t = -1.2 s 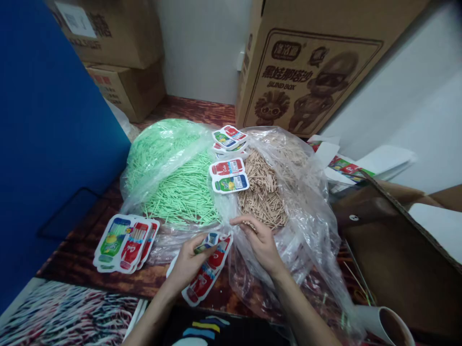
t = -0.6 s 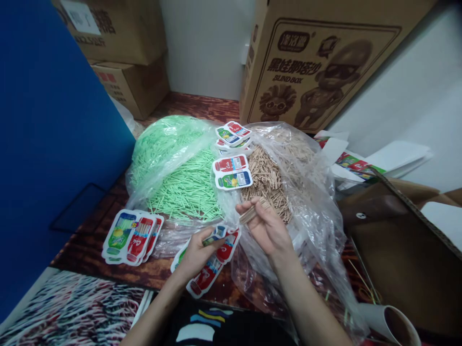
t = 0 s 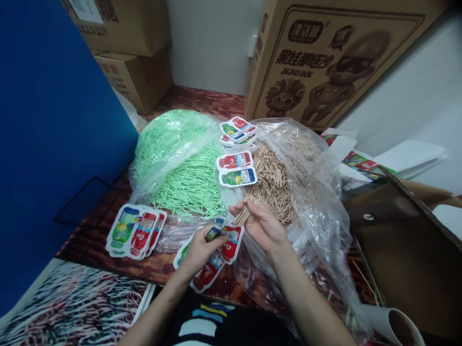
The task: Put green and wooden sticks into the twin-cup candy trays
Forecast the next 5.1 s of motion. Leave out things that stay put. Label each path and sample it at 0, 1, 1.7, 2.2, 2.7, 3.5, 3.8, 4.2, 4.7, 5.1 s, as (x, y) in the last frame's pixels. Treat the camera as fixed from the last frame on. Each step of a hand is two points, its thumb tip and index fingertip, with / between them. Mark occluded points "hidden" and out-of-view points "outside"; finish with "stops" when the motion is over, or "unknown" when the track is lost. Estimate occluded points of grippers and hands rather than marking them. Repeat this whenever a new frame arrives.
red and green twin-bottle candy pouch: (224, 239) (125, 226) (134, 226) (138, 222) (136, 218) (133, 221) stops
red and green twin-bottle candy pouch: (201, 268) (201, 268) (201, 268) (201, 268) (201, 268) (201, 268) (201, 268) (201, 268) (201, 268) (209, 262)
bunch of green sticks: hidden hidden hidden hidden hidden (206, 205) (211, 208) (237, 230) (235, 232) (236, 241)
left hand: (227, 238)/(220, 240) (125, 220)/(117, 215) (132, 218)/(114, 206) (135, 218)/(123, 209) (131, 222)/(120, 212) (201, 197)/(205, 193) (199, 195)/(203, 190) (219, 231)/(226, 232) (235, 243)/(238, 220) (208, 239)/(210, 230)

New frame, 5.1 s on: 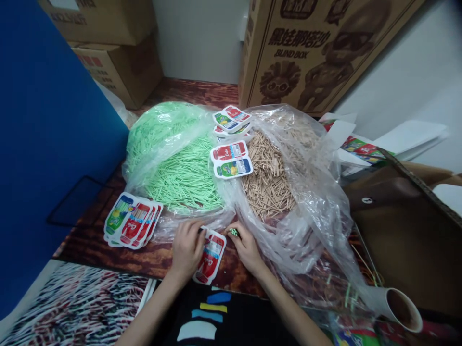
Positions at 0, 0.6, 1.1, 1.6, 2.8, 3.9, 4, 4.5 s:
red and green twin-bottle candy pouch: (205, 254) (203, 253) (203, 251) (199, 246) (212, 244) (218, 232) (221, 226) (224, 239)
bunch of green sticks: (234, 232) (237, 232) (238, 233) (238, 232) (242, 203) hidden hidden hidden
left hand: (205, 232)/(207, 222) (192, 237)/(188, 237) (189, 237)/(195, 232) (184, 235)/(187, 235) (198, 225)/(204, 225) (212, 213)/(215, 213) (210, 212)/(211, 213) (222, 235)/(218, 240)
right hand: (230, 231)/(227, 235) (230, 232)/(226, 233) (231, 233)/(225, 236) (231, 231)/(225, 234) (239, 200)/(239, 201) (221, 216)/(216, 213) (225, 214)/(218, 207) (226, 225)/(233, 236)

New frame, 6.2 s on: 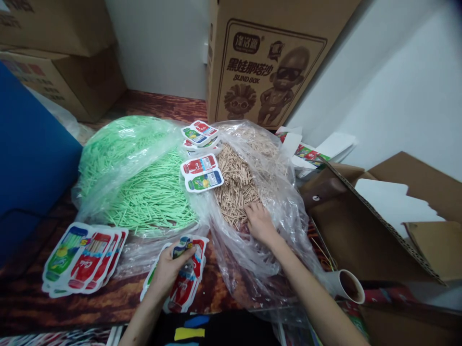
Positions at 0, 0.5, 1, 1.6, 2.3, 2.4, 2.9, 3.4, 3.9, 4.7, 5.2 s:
red and green twin-bottle candy pouch: (188, 256) (186, 257) (184, 258) (187, 260) (202, 251) (200, 251) (195, 251) (198, 256) (197, 255) (199, 257) (192, 249)
bunch of wooden-brown sticks: hidden hidden hidden (248, 213) (251, 208) (255, 205) (245, 224) (231, 236) (227, 234) (246, 218) (237, 225)
left hand: (196, 249)/(192, 253) (195, 251)/(190, 254) (192, 253)/(186, 255) (196, 254)/(193, 252) (210, 248)/(203, 250) (208, 247)/(201, 249) (202, 248)/(197, 248) (200, 251)/(199, 252) (200, 250)/(196, 254) (202, 254)/(198, 257) (193, 251)/(193, 253)
right hand: (251, 219)/(244, 211) (246, 209)/(241, 208) (246, 203)/(241, 204) (245, 214)/(244, 214) (249, 206)/(246, 206) (253, 204)/(249, 205) (244, 224)/(238, 225) (226, 236)/(218, 236) (220, 234)/(213, 233) (241, 215)/(233, 213) (232, 225)/(224, 223)

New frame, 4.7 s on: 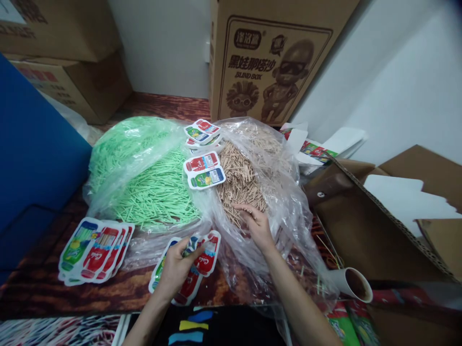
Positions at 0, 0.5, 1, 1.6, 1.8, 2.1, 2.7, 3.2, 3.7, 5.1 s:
red and green twin-bottle candy pouch: (201, 251) (194, 243) (192, 243) (199, 242) (202, 243) (204, 245) (194, 237) (197, 237) (198, 237) (92, 240)
bunch of wooden-brown sticks: (247, 213) (237, 220) (231, 224) (231, 216) (223, 212) (213, 214) hidden hidden hidden hidden
bunch of wooden-brown sticks: hidden hidden hidden hidden hidden hidden hidden (248, 211) (228, 223) hidden
left hand: (203, 248)/(200, 251) (194, 245)/(195, 247) (193, 246)/(192, 249) (199, 245)/(200, 248) (202, 245)/(201, 249) (202, 246)/(199, 253) (194, 239)/(198, 240) (196, 241)/(195, 245) (196, 240)/(198, 244) (82, 235)/(72, 226)
right hand: (241, 211)/(234, 208) (232, 220)/(224, 218) (225, 223)/(217, 222) (227, 216)/(222, 216) (225, 200)/(222, 205) (213, 203)/(210, 209) (207, 231)/(201, 223) (250, 216)/(246, 211) (218, 219)/(219, 207) (189, 230)/(188, 237)

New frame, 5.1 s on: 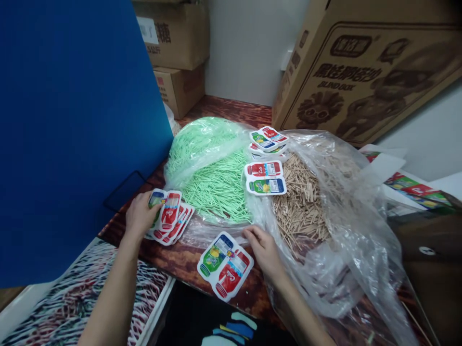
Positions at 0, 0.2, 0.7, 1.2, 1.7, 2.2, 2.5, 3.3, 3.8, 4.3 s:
bunch of green sticks: hidden hidden hidden hidden hidden (236, 208) (239, 213) (239, 220) (245, 223) (239, 224)
left hand: (162, 203)/(156, 194) (171, 207)/(166, 195) (227, 238)/(235, 230) (224, 238)/(228, 225) (224, 237)/(224, 218) (225, 237)/(228, 222) (225, 237)/(229, 225) (229, 200)/(226, 191) (226, 200)/(227, 193) (232, 206)/(232, 204)
right hand: (247, 231)/(243, 237) (244, 226)/(239, 224) (244, 224)/(241, 224) (240, 217)/(237, 217) (238, 215)/(236, 215) (230, 204)/(233, 202) (233, 212)/(236, 207) (231, 221)/(232, 216) (238, 223)/(237, 221) (233, 228)/(232, 225)

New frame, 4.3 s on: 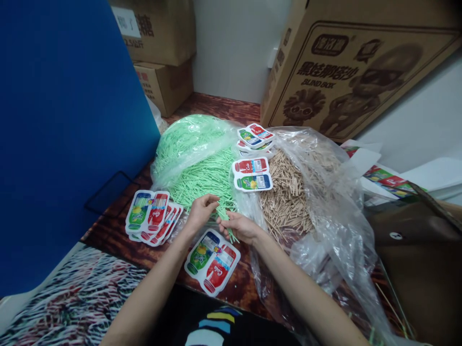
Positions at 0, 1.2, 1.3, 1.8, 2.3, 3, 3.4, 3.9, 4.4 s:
red and green twin-bottle candy pouch: (212, 260) (212, 260) (216, 259) (213, 261) (210, 253) (204, 247) (206, 249) (198, 243) (197, 240)
bunch of green sticks: (226, 220) (248, 243) (249, 246) (248, 246) (247, 240) (243, 237) (243, 233) (239, 221) (236, 217)
left hand: (219, 203)/(220, 200) (207, 231)/(211, 231) (202, 237)/(205, 240) (202, 244)/(200, 247) (199, 240)/(200, 242) (196, 233)/(194, 238) (197, 234)/(192, 245) (193, 231)/(193, 236) (189, 226)/(189, 230)
right hand: (220, 224)/(219, 222) (242, 243)/(239, 237) (241, 245)/(236, 244) (242, 246)/(235, 247) (241, 240)/(233, 239) (237, 237)/(228, 235) (237, 233)/(229, 233) (234, 222)/(227, 222) (231, 217)/(224, 218)

